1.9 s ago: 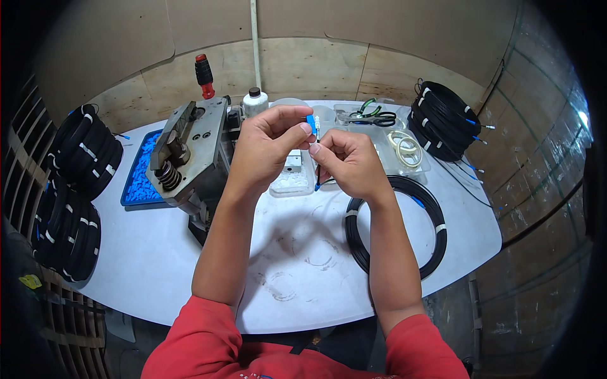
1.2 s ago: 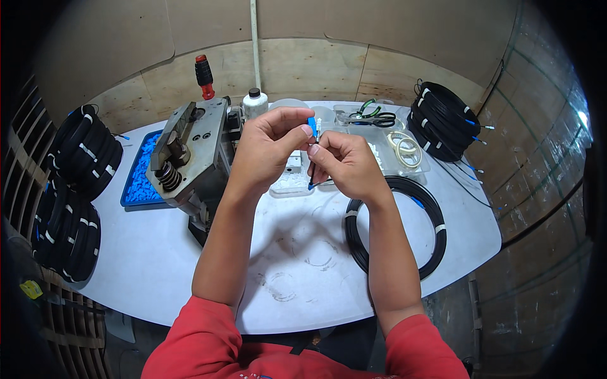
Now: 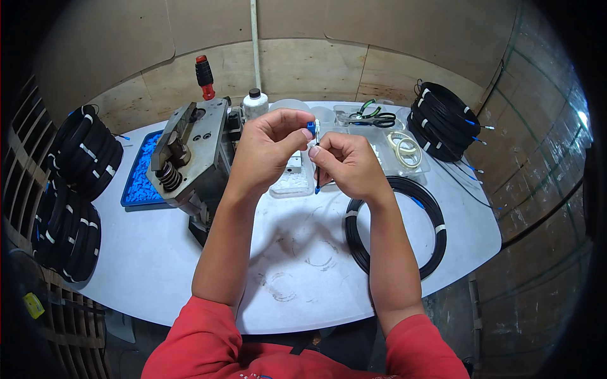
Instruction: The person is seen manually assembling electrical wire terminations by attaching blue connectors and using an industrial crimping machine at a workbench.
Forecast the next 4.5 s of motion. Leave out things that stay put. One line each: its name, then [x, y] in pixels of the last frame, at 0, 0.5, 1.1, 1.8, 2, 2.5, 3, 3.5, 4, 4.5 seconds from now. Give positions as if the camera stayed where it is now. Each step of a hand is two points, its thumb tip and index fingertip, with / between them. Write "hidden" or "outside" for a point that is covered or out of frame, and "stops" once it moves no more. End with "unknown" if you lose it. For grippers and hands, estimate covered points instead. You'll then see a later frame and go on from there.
blue strain relief boot: [317, 190] [316, 190] [315, 190] [303, 187] [305, 186] [311, 188] [314, 187] [313, 185] [317, 188] [318, 188]

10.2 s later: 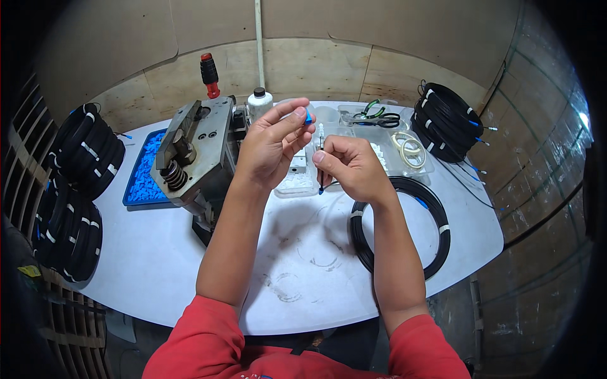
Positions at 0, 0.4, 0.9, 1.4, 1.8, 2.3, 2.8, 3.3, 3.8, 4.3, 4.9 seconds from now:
blue connector housing: [307, 116] [313, 120] [313, 123] [321, 134] [301, 114] [309, 119] [315, 129] [313, 127] [313, 130] [311, 128] [305, 124]
coiled black cable: [322, 177] [321, 178] [322, 180] [323, 178] [309, 157] [318, 177] [314, 178] [314, 177] [315, 180] [320, 178] [317, 173]
blue strain relief boot: [321, 190] [321, 191] [322, 194] [323, 192] [319, 173] [315, 151] [315, 147] [314, 144] [314, 146] [316, 141] [310, 142]
left hand: [299, 111]/[304, 104] [303, 112]/[312, 116] [301, 114]/[316, 115] [312, 124]/[324, 118] [310, 125]/[307, 103] [312, 129]/[313, 108] [311, 127]/[320, 116] [310, 126]/[318, 117] [308, 129]/[320, 122] [306, 125]/[318, 128] [299, 120]/[312, 121]
right hand: [314, 155]/[325, 170] [315, 158]/[324, 171] [314, 158]/[321, 172] [315, 156]/[322, 169] [315, 169]/[315, 163] [312, 170]/[313, 172] [310, 163]/[310, 168] [309, 157]/[312, 161] [311, 160]/[310, 165] [312, 153]/[310, 159] [311, 161]/[312, 163]

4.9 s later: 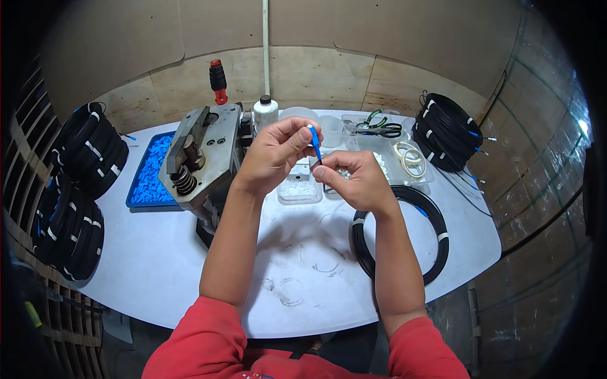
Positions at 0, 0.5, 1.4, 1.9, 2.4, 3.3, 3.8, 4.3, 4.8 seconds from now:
left hand: [308, 130]/[320, 131] [308, 136]/[320, 133] [313, 138]/[325, 137] [313, 139]/[324, 138] [316, 140]/[325, 141] [315, 142]/[324, 144] [312, 142]/[321, 143] stops

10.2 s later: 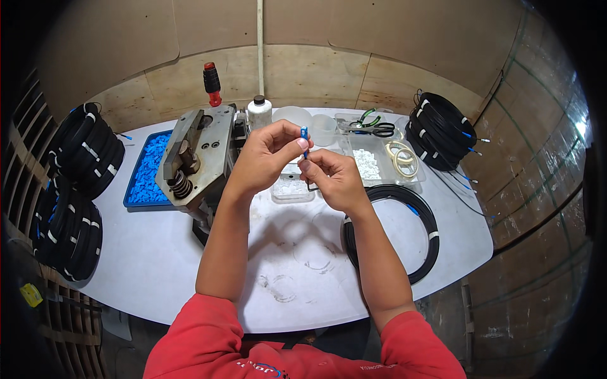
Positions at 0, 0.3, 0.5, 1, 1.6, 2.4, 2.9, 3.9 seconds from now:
left hand: [305, 144]/[305, 142] [303, 142]/[307, 142] [301, 139]/[309, 141] [303, 140]/[313, 143] [308, 139]/[315, 144] [307, 139]/[317, 142] stops

